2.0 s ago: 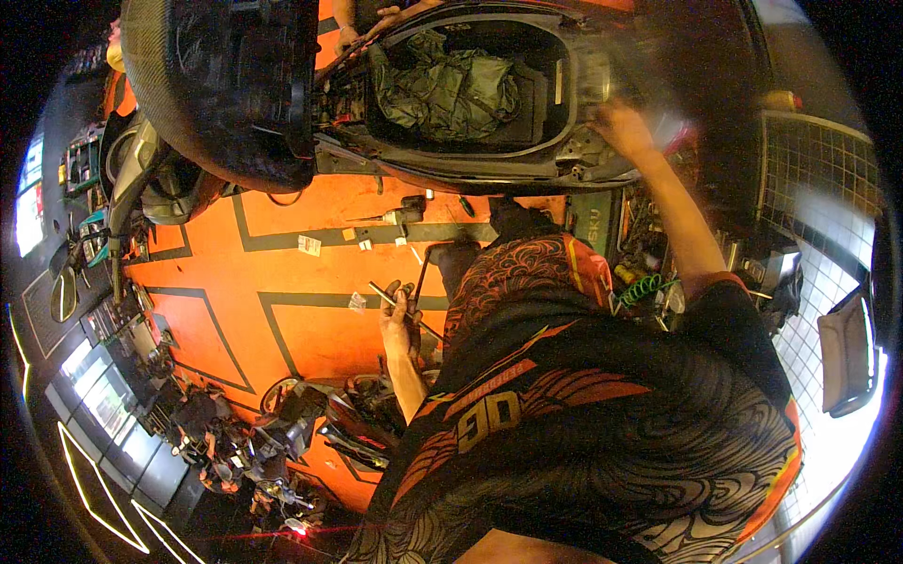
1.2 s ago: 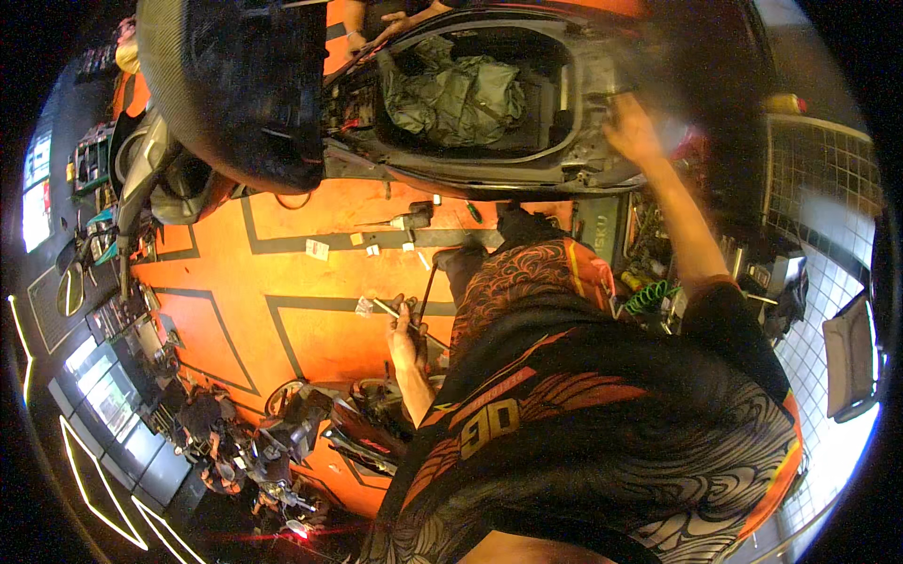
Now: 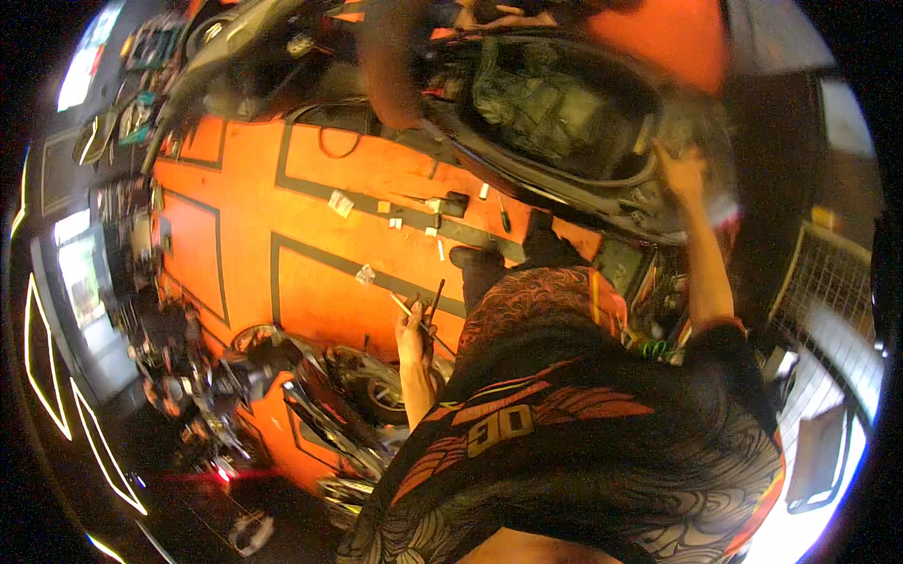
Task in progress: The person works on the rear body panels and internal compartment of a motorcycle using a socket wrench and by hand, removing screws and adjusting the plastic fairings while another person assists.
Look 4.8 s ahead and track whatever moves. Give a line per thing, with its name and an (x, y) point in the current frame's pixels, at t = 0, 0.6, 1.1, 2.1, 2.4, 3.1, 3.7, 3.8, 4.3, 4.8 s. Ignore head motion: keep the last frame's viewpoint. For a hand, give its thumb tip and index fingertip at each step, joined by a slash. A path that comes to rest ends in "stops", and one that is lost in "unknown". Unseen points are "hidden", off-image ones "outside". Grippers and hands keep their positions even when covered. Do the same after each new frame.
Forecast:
T-handle socket wrench: (425, 324) (448, 305) (427, 332) (430, 329) (430, 331) (426, 335) (428, 309) (432, 302) (442, 291) (446, 290)
left hand: (417, 303)/(418, 296) (441, 287)/(442, 278) (413, 313)/(413, 306) (420, 307)/(419, 298) (419, 308)/(419, 299) (415, 312)/(417, 304) (423, 286)/(428, 280) (425, 278)/(428, 272) (432, 268)/(440, 272) (448, 261)/(452, 271)
right hand: (655, 148)/(692, 147) (658, 150)/(689, 129) (672, 181)/(680, 161) (664, 181)/(672, 169) (661, 178)/(671, 167) (660, 187)/(666, 169) (663, 183)/(668, 169) (661, 182)/(667, 166) (600, 172)/(606, 157) (463, 273)/(460, 262)

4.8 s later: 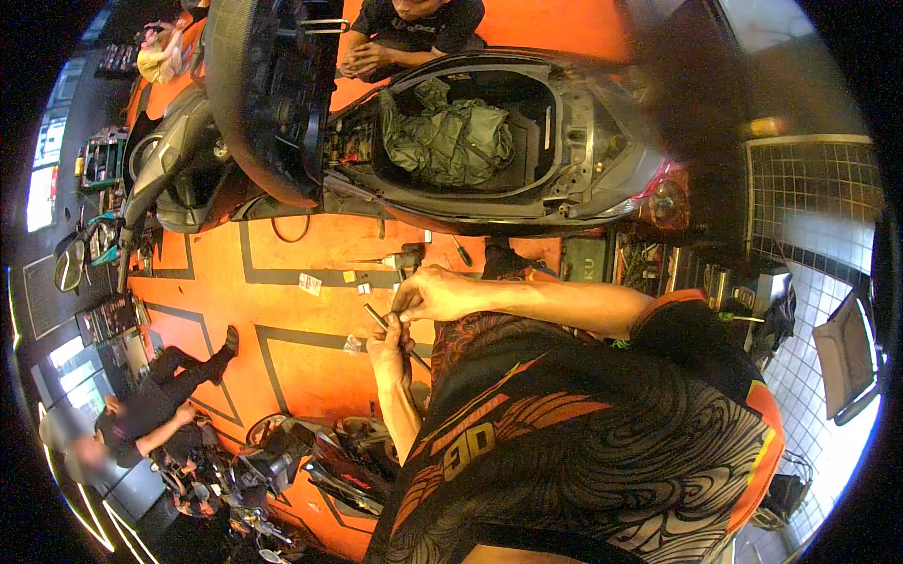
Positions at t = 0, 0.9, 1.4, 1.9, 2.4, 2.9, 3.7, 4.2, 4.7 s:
T-handle socket wrench: (399, 338) (394, 407) (446, 399) (432, 404) (437, 400) (440, 404) (444, 396) (450, 398) (442, 400)
left hand: (392, 312)/(401, 319) (366, 406)/(373, 404) (422, 406)/(426, 404) (412, 403)/(418, 406) (415, 400)/(422, 401) (418, 396)/(424, 398) (424, 391)/(429, 391) (430, 392)/(433, 394) (421, 394)/(427, 395)
right hand: (406, 319)/(402, 310) (578, 112)/(578, 106) (591, 109)/(592, 113) (586, 118)/(587, 118) (590, 116)/(596, 116) (597, 123)/(590, 109) (594, 114)/(594, 106) (595, 108)/(596, 98) (599, 111)/(600, 98)

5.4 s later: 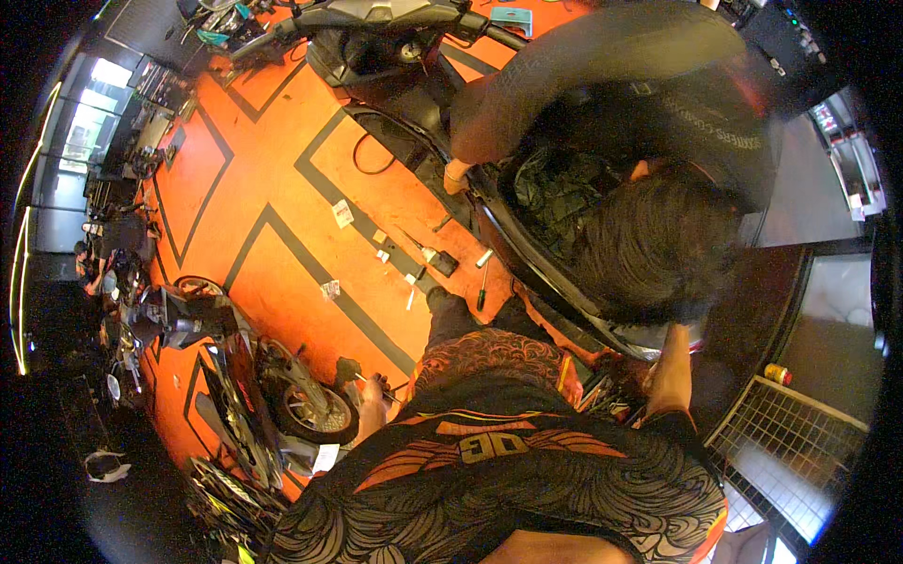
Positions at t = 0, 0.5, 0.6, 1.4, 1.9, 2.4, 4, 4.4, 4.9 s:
T-handle socket wrench: (385, 393) (364, 383) (349, 383) (261, 388) (267, 373) (274, 365) (750, 277) (728, 228) (737, 223)
left hand: (375, 371)/(379, 376) (361, 361)/(365, 365) (354, 365)/(356, 368) (261, 365)/(267, 373) (272, 358)/(275, 362) (280, 349)/(281, 348) (411, 283)/(412, 290) (397, 331)/(400, 333) (427, 301)/(428, 305)
right hand: (679, 275)/(688, 266) (629, 306)/(643, 301) (577, 304)/(592, 299) (494, 243)/(494, 230) (492, 245)/(490, 233) (485, 239)/(479, 230) (741, 276)/(750, 283) (721, 232)/(731, 232) (726, 217)/(730, 216)

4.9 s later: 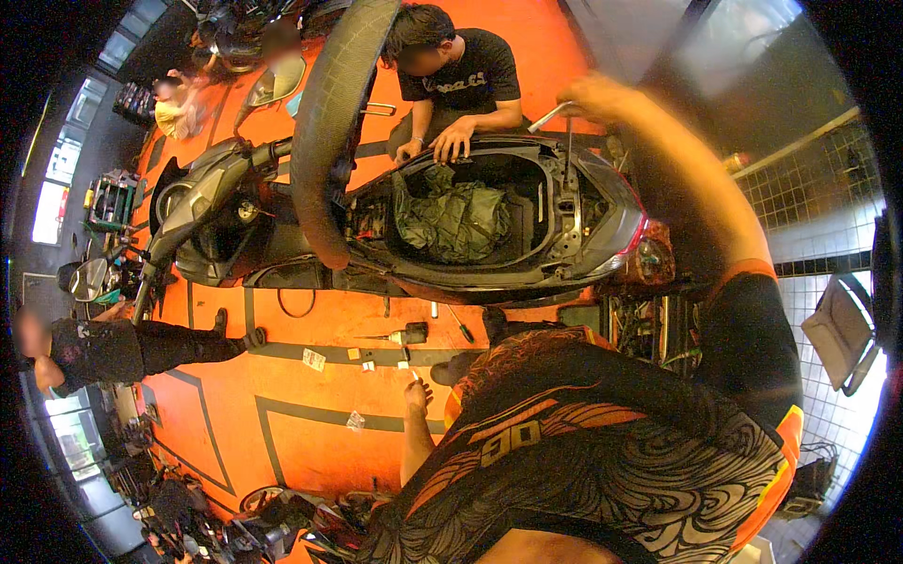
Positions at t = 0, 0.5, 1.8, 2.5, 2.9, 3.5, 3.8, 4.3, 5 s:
T-handle socket wrench: (571, 107) (524, 143) (536, 143) (548, 135) (533, 159) (541, 116) (540, 122) (481, 160) (496, 159)
left hand: (419, 379)/(423, 381) (447, 307)/(443, 306) (422, 400)/(427, 402) (443, 385)/(445, 391) (423, 388)/(425, 389) (430, 408)/(432, 412) (430, 409)/(433, 411) (428, 427)/(433, 425) (422, 436)/(427, 435)
right hand: (558, 113)/(561, 108) (551, 137)/(550, 141) (527, 144)/(521, 136) (544, 127)/(550, 121) (544, 149)/(529, 140) (537, 121)/(532, 126) (542, 120)/(543, 125) (516, 124)/(523, 107) (535, 143)/(542, 120)

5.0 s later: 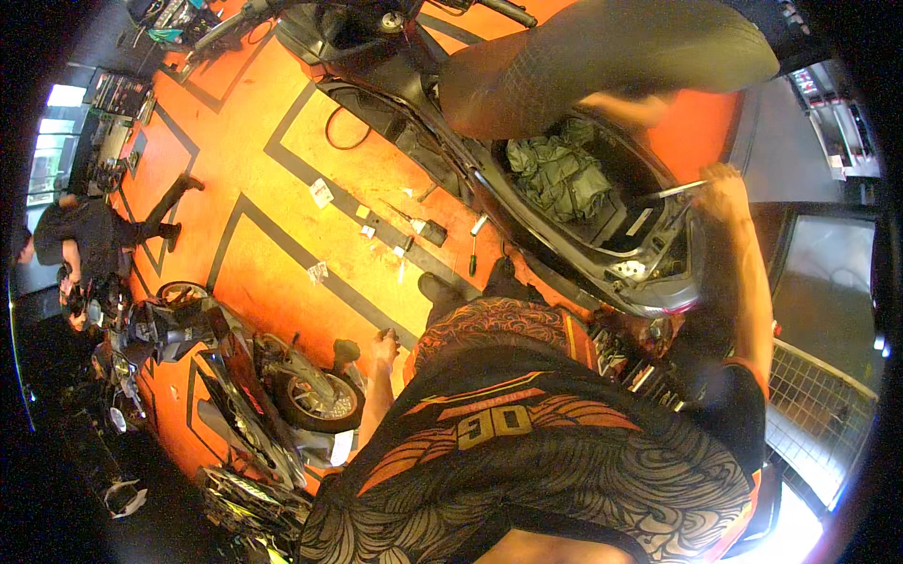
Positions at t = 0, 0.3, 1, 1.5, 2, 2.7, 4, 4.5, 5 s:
T-handle socket wrench: (703, 185) (718, 196) (705, 213) (691, 241) (530, 324) (500, 304) (450, 334) stops
left hand: (391, 328)/(395, 330) (406, 337)/(408, 339) (387, 322)/(388, 324) (378, 325)/(379, 325) (300, 248)/(303, 251) (419, 146)/(420, 137) (470, 146)/(473, 139) stops
right hand: (692, 186)/(708, 177) (704, 182)/(723, 200) (699, 202)/(715, 201) (707, 226)/(720, 243) (518, 313)/(528, 315) (487, 295)/(487, 300) (560, 230)/(572, 231) stops

